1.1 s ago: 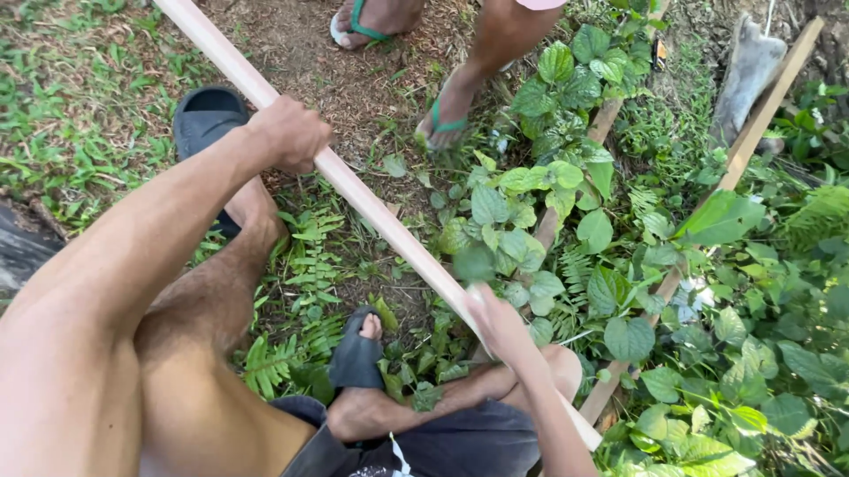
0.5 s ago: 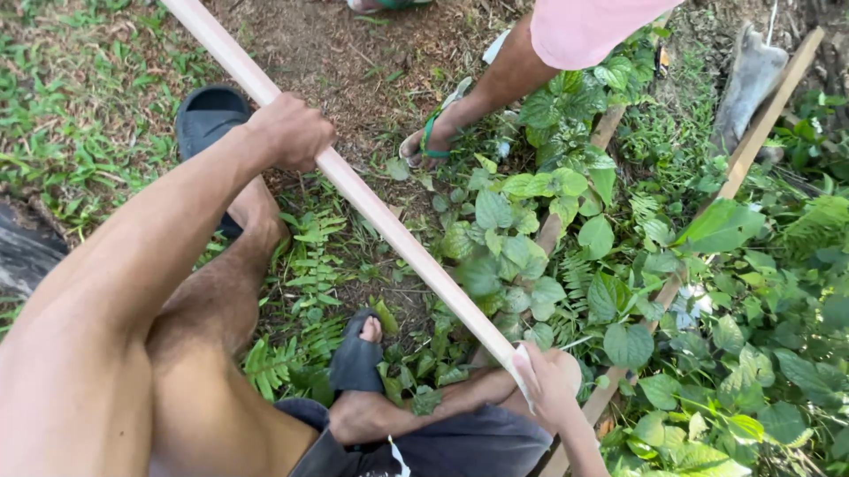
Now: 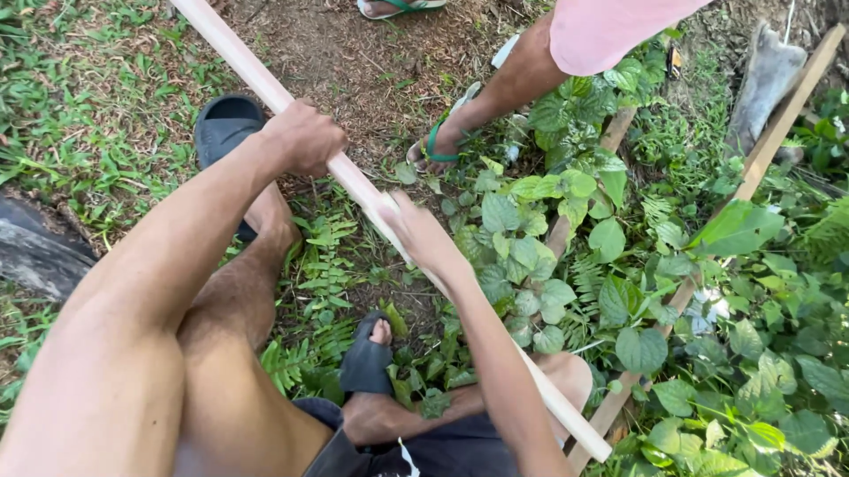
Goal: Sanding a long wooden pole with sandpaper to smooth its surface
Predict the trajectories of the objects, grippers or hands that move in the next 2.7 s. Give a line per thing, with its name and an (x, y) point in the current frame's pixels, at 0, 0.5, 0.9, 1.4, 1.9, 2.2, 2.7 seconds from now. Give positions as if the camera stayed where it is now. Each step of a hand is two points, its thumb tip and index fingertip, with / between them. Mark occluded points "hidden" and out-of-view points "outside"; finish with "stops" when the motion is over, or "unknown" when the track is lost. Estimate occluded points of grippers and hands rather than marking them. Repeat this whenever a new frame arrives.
folded piece of sandpaper: (385, 223) (528, 368) (524, 363) (474, 321) (476, 317) (519, 355) (524, 350)
right hand: (383, 210)/(385, 203) (528, 351)/(525, 357) (527, 351)/(524, 352) (466, 315)/(469, 301) (462, 316)/(475, 299) (515, 348)/(515, 330) (518, 341)/(522, 335)

